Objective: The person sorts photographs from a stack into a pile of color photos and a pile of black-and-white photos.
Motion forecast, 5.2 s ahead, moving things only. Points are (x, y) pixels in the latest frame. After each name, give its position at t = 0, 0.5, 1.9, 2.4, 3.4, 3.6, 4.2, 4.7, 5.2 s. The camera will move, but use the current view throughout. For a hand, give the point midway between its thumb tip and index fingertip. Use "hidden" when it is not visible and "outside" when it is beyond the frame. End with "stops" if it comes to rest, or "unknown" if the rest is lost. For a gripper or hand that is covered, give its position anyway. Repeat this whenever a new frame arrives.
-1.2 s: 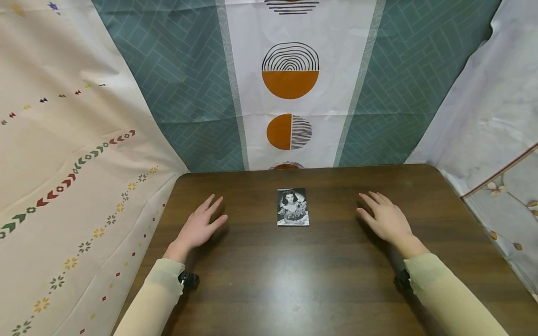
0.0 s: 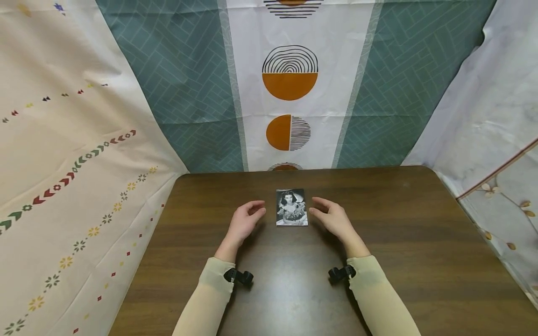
black-and-white portrait photo of a dark-haired woman: (292, 207) (292, 207) (291, 207) (291, 206) (288, 201) (281, 203) (257, 208) (238, 210) (235, 211)
left hand: (262, 206) (273, 209) (277, 212) (276, 208) (273, 206) (266, 208) (241, 213) (221, 215) (219, 216)
right hand: (310, 204) (302, 208) (302, 212) (303, 210) (300, 208) (293, 209) (267, 216) (247, 216) (244, 215)

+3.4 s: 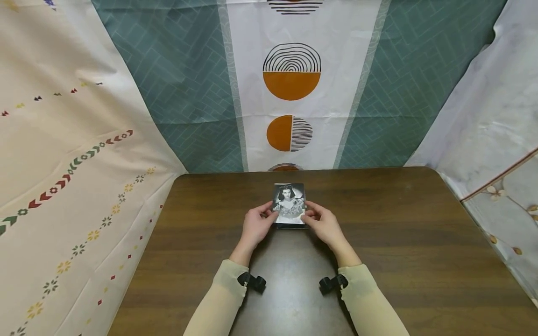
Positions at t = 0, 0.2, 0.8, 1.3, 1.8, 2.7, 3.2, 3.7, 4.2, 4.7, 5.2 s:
black-and-white portrait photo of a dark-haired woman: (289, 203) (282, 205) (257, 210) (237, 212) stops
left hand: (273, 208) (266, 210) (240, 216) (221, 217) stops
right hand: (301, 210) (294, 211) (267, 218) (247, 218) stops

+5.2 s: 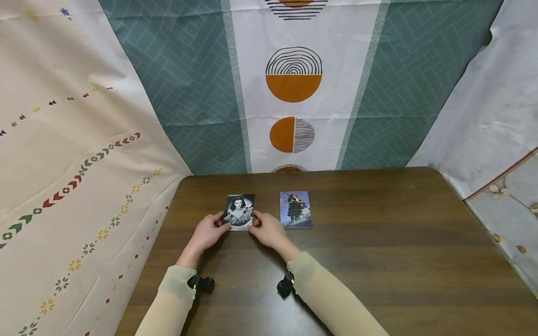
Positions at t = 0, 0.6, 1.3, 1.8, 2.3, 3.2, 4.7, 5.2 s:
left hand: (223, 218) (229, 213) (270, 210) (278, 213) (278, 216) (280, 216) (281, 211) (281, 211)
right hand: (248, 219) (259, 218) (309, 203) (310, 212) (309, 213) (308, 213) (307, 208) (308, 207)

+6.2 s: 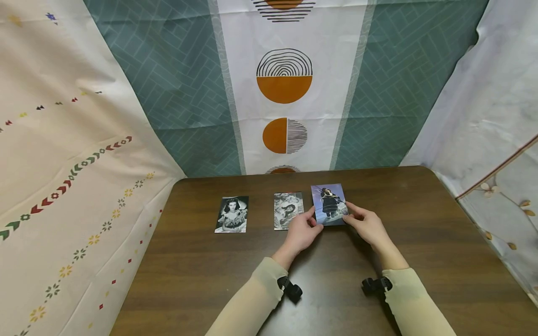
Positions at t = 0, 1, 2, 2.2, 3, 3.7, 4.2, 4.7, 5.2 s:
purple-blue color photo of figures in dark clothes: (330, 203) (346, 208) stops
left hand: (316, 216) (333, 218) (332, 218) (332, 218) (333, 218) (333, 218) (334, 217) (323, 218) (295, 218)
right hand: (342, 209) (355, 218) (354, 218) (354, 218) (355, 219) (356, 219) (357, 216) (346, 215) (321, 216)

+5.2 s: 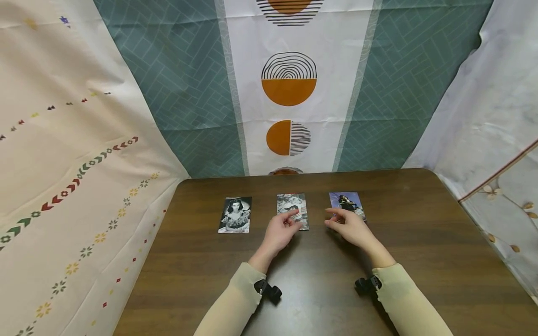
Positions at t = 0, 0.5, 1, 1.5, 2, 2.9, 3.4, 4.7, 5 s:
left hand: (298, 218) (276, 216) (276, 221) (277, 222) (278, 222) (278, 218) (278, 217) (278, 214) (274, 213)
right hand: (324, 216) (306, 214) (306, 218) (305, 220) (305, 220) (304, 218) (304, 217) (304, 212) (300, 211)

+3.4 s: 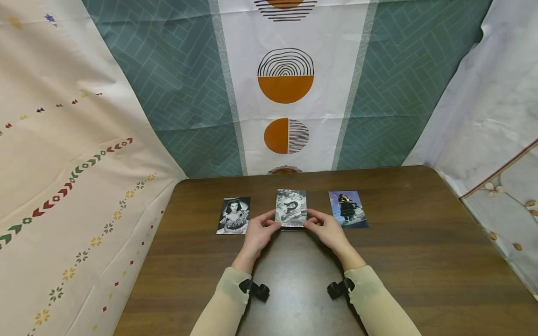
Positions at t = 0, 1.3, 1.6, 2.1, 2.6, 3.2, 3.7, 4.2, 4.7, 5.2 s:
light gray black-and-white photo of a reclining figure: (291, 208) (292, 203) (288, 203) (269, 204) (248, 206) (233, 211) stops
left hand: (276, 217) (276, 214) (272, 213) (253, 214) (234, 218) (220, 224) stops
right hand: (303, 217) (303, 212) (298, 211) (279, 213) (257, 216) (241, 219) (241, 222) stops

